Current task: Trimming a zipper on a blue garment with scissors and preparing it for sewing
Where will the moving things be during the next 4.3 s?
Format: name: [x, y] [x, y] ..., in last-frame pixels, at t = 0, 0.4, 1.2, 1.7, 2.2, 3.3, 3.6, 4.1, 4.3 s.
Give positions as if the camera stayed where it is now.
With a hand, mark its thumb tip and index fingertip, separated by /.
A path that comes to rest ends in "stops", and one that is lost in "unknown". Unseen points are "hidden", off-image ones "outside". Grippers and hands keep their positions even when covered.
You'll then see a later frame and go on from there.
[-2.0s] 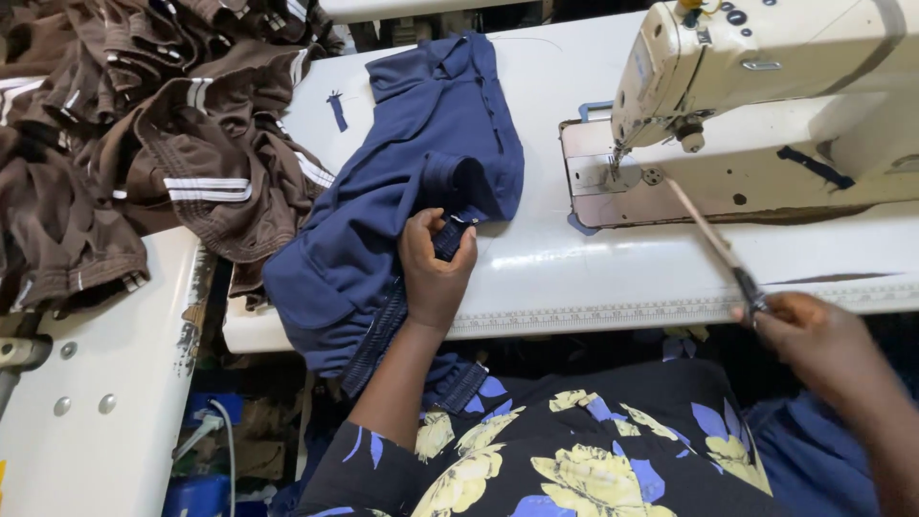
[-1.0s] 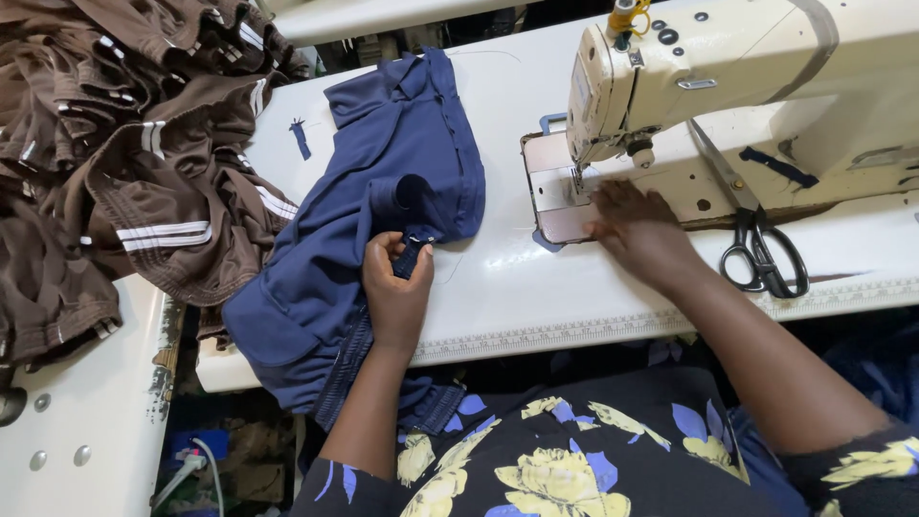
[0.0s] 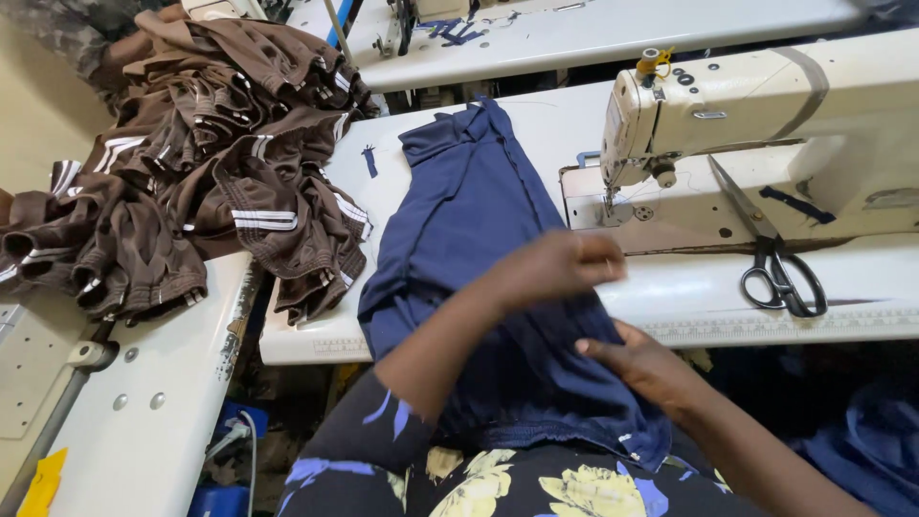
navy blue zippered garment: [481, 251] [575, 380] [557, 347] [560, 374] [554, 381] [564, 403] [561, 397] [561, 388] [551, 398]
left hand: [609, 279]/[612, 272] [514, 307]/[492, 303] [572, 382]/[551, 365] [514, 342]/[523, 318] [493, 344]/[500, 321] [550, 369]/[552, 347] [543, 381]/[533, 344] [533, 394]/[524, 332] [520, 324]/[533, 309]
right hand: [583, 350]/[569, 337] [786, 368]/[792, 360] [577, 333]/[569, 305] [607, 300]/[561, 319] [612, 369]/[594, 329] [564, 341]/[571, 330] [580, 348]/[586, 340] [583, 337]/[567, 323] [562, 349]/[553, 338]

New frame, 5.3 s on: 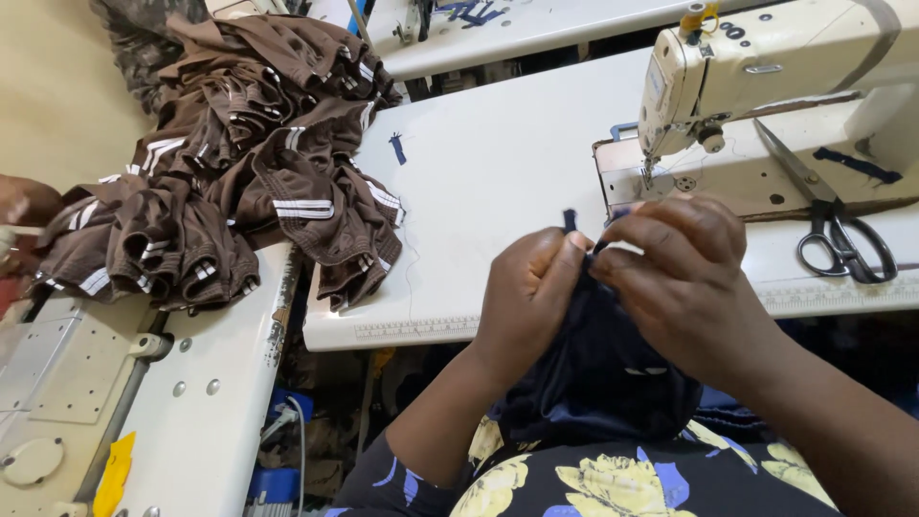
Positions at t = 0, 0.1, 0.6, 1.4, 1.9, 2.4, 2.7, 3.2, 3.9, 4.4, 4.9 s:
navy blue zippered garment: [596, 366] [571, 357] [542, 366] [477, 340] [539, 362] [677, 359] [650, 364] [631, 386] [599, 377] [694, 333] [537, 287]
left hand: [572, 233]/[565, 268] [507, 200]/[530, 222] [425, 134]/[364, 70] [186, 43]/[193, 21] [578, 266]/[594, 239] [603, 303]/[613, 302] [613, 268]/[611, 272] [614, 283]/[607, 307] [576, 235]/[572, 226] [515, 357]/[504, 350] unknown
right hand: [598, 276]/[596, 270] [611, 301]/[593, 297] [648, 293]/[630, 297] [609, 332]/[571, 315] [599, 313]/[618, 265] [791, 228]/[771, 220] [725, 290]/[727, 257] [639, 304]/[623, 271] [628, 351]/[623, 311] outside [860, 352]/[824, 321]

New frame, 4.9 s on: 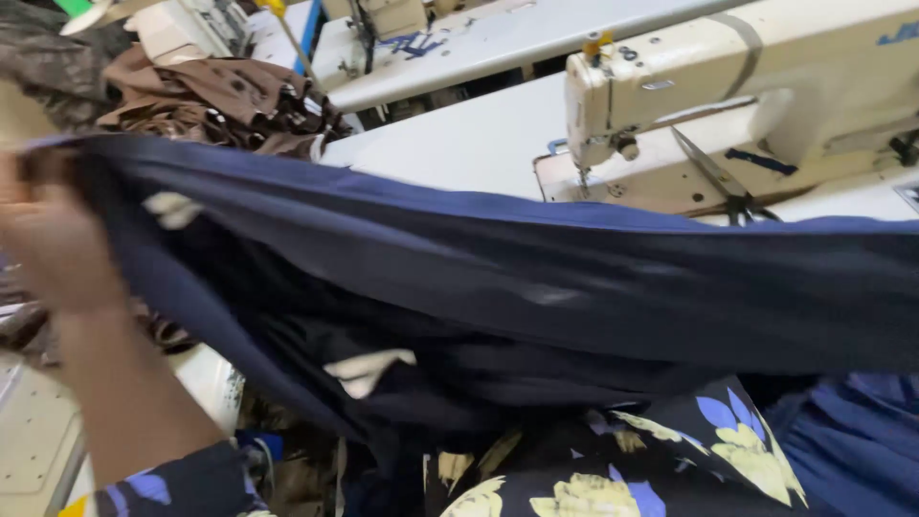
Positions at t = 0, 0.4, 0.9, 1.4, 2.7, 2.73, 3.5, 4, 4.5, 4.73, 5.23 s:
navy blue zippered garment: [474, 294] [577, 367] [550, 365] [580, 339] [554, 325] [552, 326] [551, 337] [561, 350] [547, 328] [557, 289] [568, 295]
right hand: [749, 321]/[721, 297] [682, 321]/[675, 290] [558, 332]/[543, 326] [586, 267]/[578, 265] [577, 316]/[575, 301] [572, 319]/[568, 309] [575, 329]/[572, 318] [568, 304]/[570, 297] [557, 283]/[552, 294] [566, 220]/[561, 233] [598, 228]/[597, 230]

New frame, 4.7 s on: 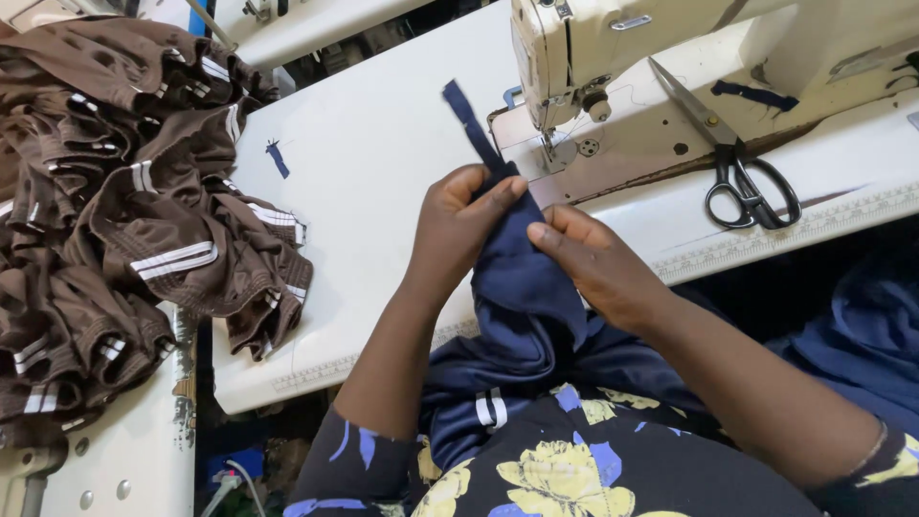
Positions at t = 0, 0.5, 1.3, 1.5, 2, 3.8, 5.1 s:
navy blue zippered garment: [524, 316] [542, 294] [536, 288] [538, 295] [552, 298] [563, 300] [589, 312]
left hand: [516, 182]/[498, 209] [534, 158]/[528, 161] [534, 144]/[525, 127] [551, 185]/[557, 162] [544, 209]/[562, 179] [549, 194]/[551, 210] [562, 266]/[572, 227]
right hand: [528, 231]/[524, 244] [571, 210]/[570, 211] [572, 188]/[568, 168] [573, 185]/[568, 169] [854, 109]/[866, 161] [872, 79]/outside [588, 264]/[592, 275]

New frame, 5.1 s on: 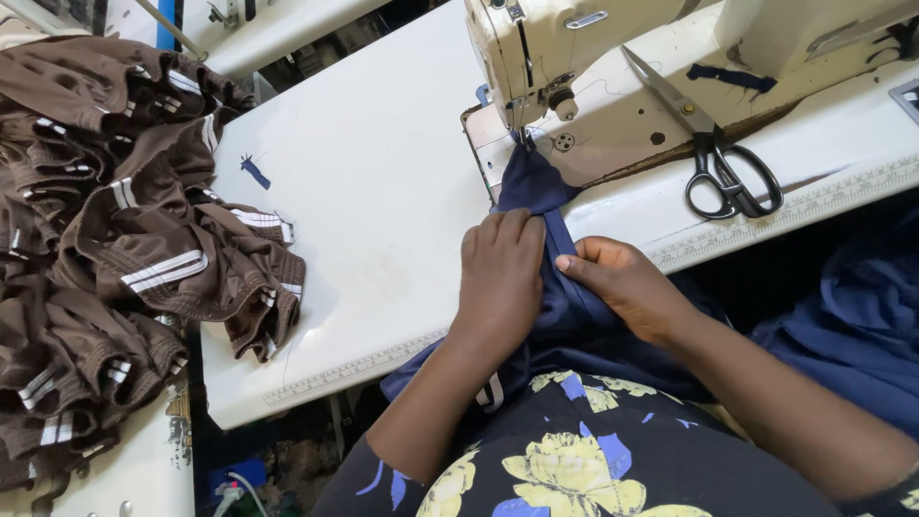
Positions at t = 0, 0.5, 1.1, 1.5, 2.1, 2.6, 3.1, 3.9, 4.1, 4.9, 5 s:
navy blue zippered garment: [560, 309] [555, 303] [451, 297] [486, 288] [481, 301] [442, 294] [441, 277] [489, 298] stops
left hand: [531, 263]/[538, 223] [542, 314]/[513, 282] [289, 231]/[282, 215] [504, 156]/[465, 151] [518, 203]/[521, 196] [551, 237]/[550, 226] [538, 200]/[537, 185] [529, 181]/[532, 163] [528, 182]/[532, 161] [523, 174]/[525, 156] [516, 171]/[519, 157]
right hand: [557, 259]/[562, 270] [612, 294]/[587, 250] [600, 293]/[567, 289] [582, 300]/[561, 288] [586, 291]/[563, 281] [580, 294]/[558, 281] [566, 249]/[549, 235] [563, 224]/[542, 217] [562, 224]/[543, 219] [559, 220]/[540, 216] [571, 230]/[547, 221]

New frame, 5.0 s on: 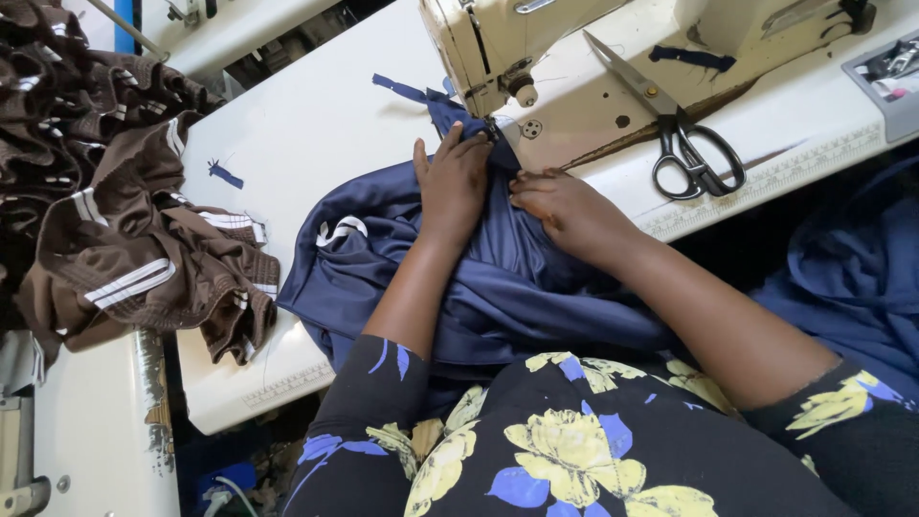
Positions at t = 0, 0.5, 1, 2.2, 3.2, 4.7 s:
navy blue zippered garment: [467, 280] [452, 284] [431, 239] [402, 240] [395, 247] [377, 221]
left hand: [485, 155]/[488, 141] [374, 286]/[363, 260] [357, 154]/[350, 156] [508, 191]/[510, 165] [503, 190]/[505, 166] [469, 145]/[474, 123]
right hand: [540, 212]/[516, 203] [573, 232]/[550, 223] [546, 251]/[530, 238] [536, 242]/[521, 229] [526, 239]/[516, 224] unknown

